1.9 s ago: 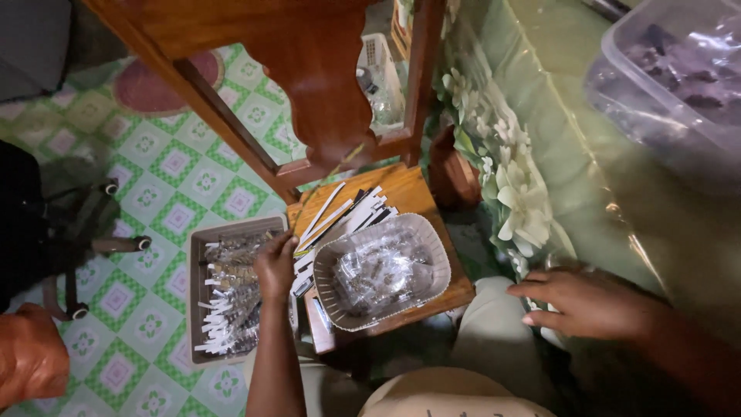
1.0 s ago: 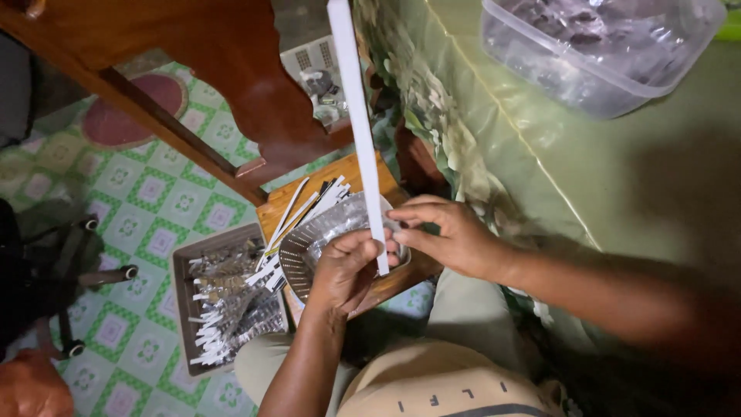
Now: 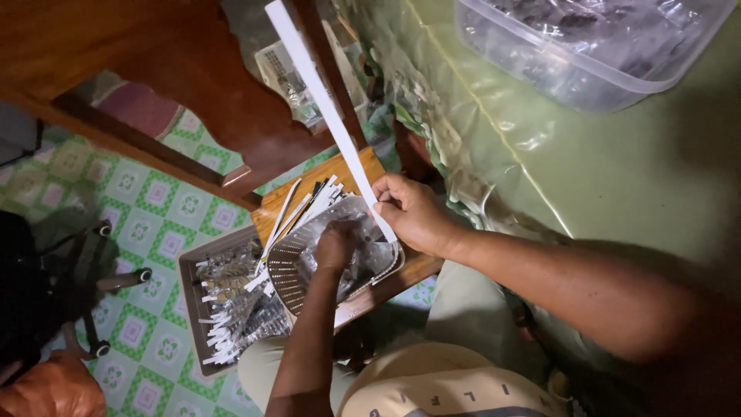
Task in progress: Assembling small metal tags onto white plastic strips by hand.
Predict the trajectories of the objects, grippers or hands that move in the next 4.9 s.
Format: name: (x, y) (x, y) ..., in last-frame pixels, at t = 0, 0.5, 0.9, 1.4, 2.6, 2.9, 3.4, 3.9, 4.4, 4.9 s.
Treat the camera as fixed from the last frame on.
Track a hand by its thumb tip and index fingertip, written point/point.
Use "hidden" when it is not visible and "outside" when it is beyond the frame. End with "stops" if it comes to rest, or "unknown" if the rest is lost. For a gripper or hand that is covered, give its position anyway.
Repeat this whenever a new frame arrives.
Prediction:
long white strip: (335, 125) (328, 122) (320, 123) (318, 128) (316, 124) (315, 124) (311, 133) (307, 133) (319, 121) (272, 173)
small clear packet with dark contents: hidden hidden hidden hidden hidden hidden (310, 249) (326, 254) (343, 250) (339, 241)
left hand: (357, 234)/(360, 225) (354, 231)/(359, 224) (313, 255)/(312, 258) (331, 260)/(326, 259) (335, 270)/(331, 258) (343, 259)/(331, 263) (317, 250)/(310, 239) (342, 261)/(330, 240) (336, 251)/(337, 237) (330, 247)/(298, 214)
right hand: (377, 205)/(373, 198) (382, 197)/(370, 187) (380, 200)/(368, 189) (380, 204)/(366, 193) (380, 203)/(367, 190) (381, 200)/(366, 186) (378, 203)/(361, 213) (371, 215)/(355, 220) (355, 242)/(339, 212) (356, 235)/(357, 233)

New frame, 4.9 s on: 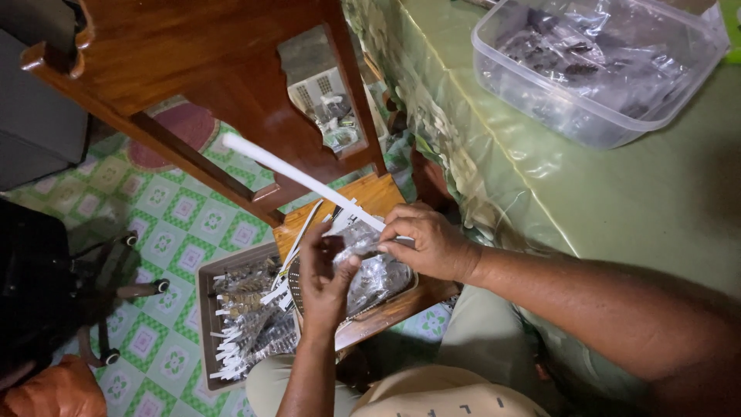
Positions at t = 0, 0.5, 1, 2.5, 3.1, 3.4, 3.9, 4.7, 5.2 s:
long white strip: (310, 184) (322, 172) (314, 172) (383, 175) (360, 173) (357, 169) (366, 146) (409, 178) (416, 189)
small clear packet with dark contents: (365, 249) (375, 243) (372, 246) (398, 243) (403, 234) (405, 230) (409, 231) (415, 232) (415, 233)
left hand: (356, 253)/(329, 222) (374, 257)/(368, 239) (363, 253)/(358, 240) (380, 248)/(377, 242) (383, 251)/(371, 235) (386, 250)/(374, 233) (384, 251)/(381, 240) (403, 244)/(401, 229) (405, 245)/(405, 233)
right hand: (381, 244)/(381, 242) (384, 237)/(382, 238) (382, 239)/(381, 240) (413, 234)/(399, 215) (418, 215)/(416, 214) (419, 212)/(416, 211) (419, 200)/(407, 197) (412, 210)/(411, 200) (410, 209)/(413, 195)

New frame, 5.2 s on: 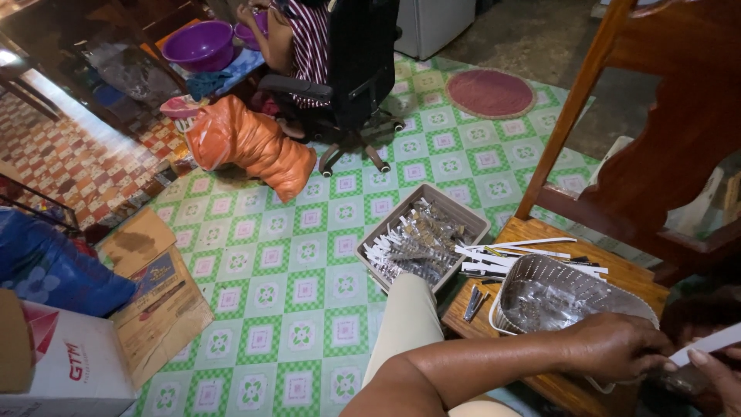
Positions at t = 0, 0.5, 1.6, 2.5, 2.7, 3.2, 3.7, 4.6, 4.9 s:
long white strip: (720, 339) (717, 349) (711, 283) (686, 227) (682, 226) (650, 236) (660, 222) (696, 215) (694, 218)
small clear packet with dark contents: (670, 366) (666, 369) hidden hidden hidden hidden (659, 355) (666, 352) (664, 348)
left hand: (665, 364)/(669, 355) (662, 365)/(657, 359) (673, 347)/(674, 340) (687, 351)/(683, 343) (686, 346)/(682, 340) (662, 354)/(664, 351) (658, 339)/(654, 334) (676, 341)/(667, 340) (656, 325)/(657, 320)
right hand: (686, 345)/(702, 339) (689, 349)/(695, 344) (688, 361)/(686, 347) (692, 363)/(688, 355) (691, 362)/(689, 356) (674, 372)/(671, 365) (674, 354)/(673, 346) (677, 354)/(678, 346) (682, 352)/(684, 348)

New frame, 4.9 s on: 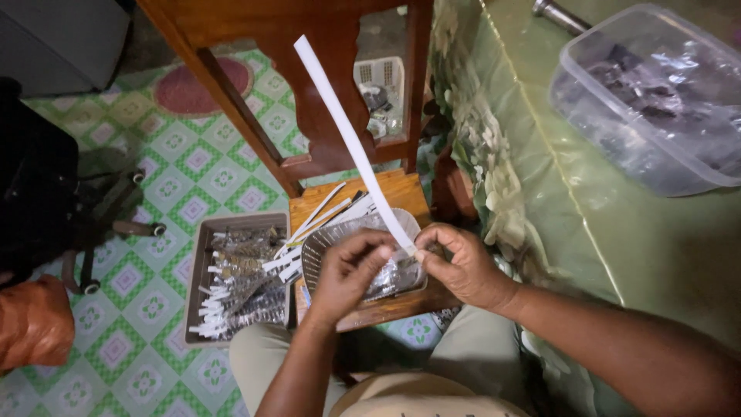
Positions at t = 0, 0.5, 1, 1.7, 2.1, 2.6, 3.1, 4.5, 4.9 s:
long white strip: (354, 147) (363, 146) (363, 144) (355, 147) (340, 141) (316, 140) (286, 132) (264, 155) (283, 147)
small metal stapler: hidden hidden hidden (276, 263) (347, 242) (379, 255) stops
left hand: (389, 249)/(390, 242) (286, 282)/(284, 285) (314, 301)/(300, 296) (264, 272)/(254, 243) (342, 264)/(338, 232) (386, 272)/(375, 237) (397, 271)/(383, 243) (394, 263)/(389, 248) (394, 267)/(393, 245)
right hand: (418, 251)/(416, 247) (419, 247)/(419, 242) (419, 246)/(419, 245) (418, 247)/(417, 247) (416, 251)/(415, 248) (411, 252)/(414, 251) (411, 255)/(414, 256) (408, 268)/(408, 255) (401, 273)/(403, 244)

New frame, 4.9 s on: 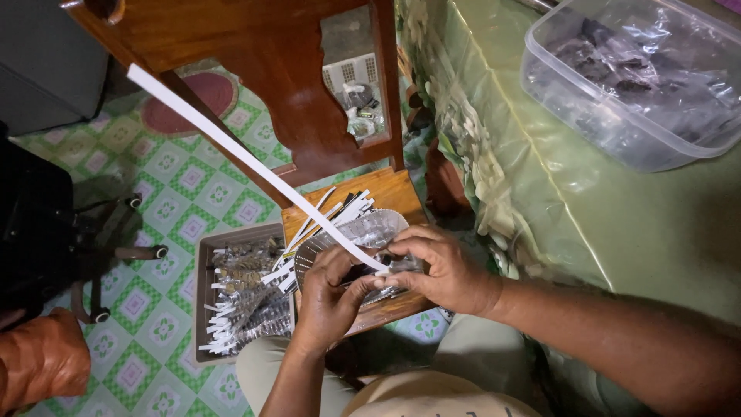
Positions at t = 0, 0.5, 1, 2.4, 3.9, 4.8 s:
long white strip: (256, 166) (263, 165) (281, 197) (326, 137) (342, 136) (343, 137)
small clear packet with dark contents: (391, 269) (394, 270) (396, 247) (400, 239) (405, 230) (404, 230)
left hand: (381, 274)/(378, 251) (383, 278)/(376, 276) (382, 269)/(377, 248) (322, 314)/(307, 312) (374, 268)/(373, 246) (355, 255)/(356, 251)
right hand: (390, 279)/(390, 249) (388, 281)/(393, 263) (400, 262)/(382, 234) (405, 233)/(407, 226) (409, 223)/(411, 218) (408, 222)/(410, 216)

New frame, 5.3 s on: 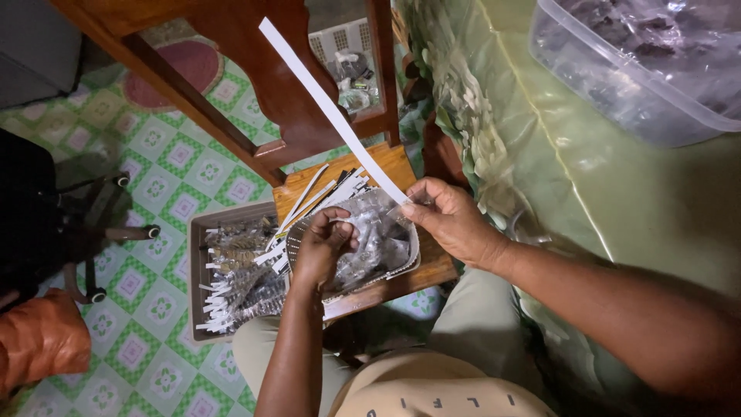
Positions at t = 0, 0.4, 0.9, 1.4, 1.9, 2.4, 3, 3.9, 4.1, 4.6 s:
long white strip: (333, 115) (308, 154) (310, 149) (319, 150) (322, 142) (323, 144) (283, 125) (270, 130) (274, 130) (312, 127)
small clear packet with dark contents: (399, 214) (392, 230) (391, 229) (394, 228) (390, 227) (378, 216) (385, 224) (391, 233) stops
small clear packet with dark contents: (346, 226) (359, 231) (372, 228) (381, 231) (381, 235) (388, 221) (395, 223) (394, 227) stops
left hand: (347, 225)/(347, 216) (355, 223)/(348, 215) (357, 227)/(359, 224) (376, 235)/(373, 230) (367, 241)/(372, 249) (369, 216)/(353, 206) (376, 217)/(369, 222) (381, 222)/(373, 233) (384, 222)/(376, 231) (314, 220)/(316, 217)
right hand: (403, 205)/(405, 197) (391, 227)/(390, 219) (391, 226)/(389, 219) (394, 221)/(395, 220) (395, 219)/(386, 214) (399, 227)/(379, 212) (401, 230)/(379, 216) (391, 229)/(388, 221) (393, 228)/(391, 222) (397, 224)/(395, 218)

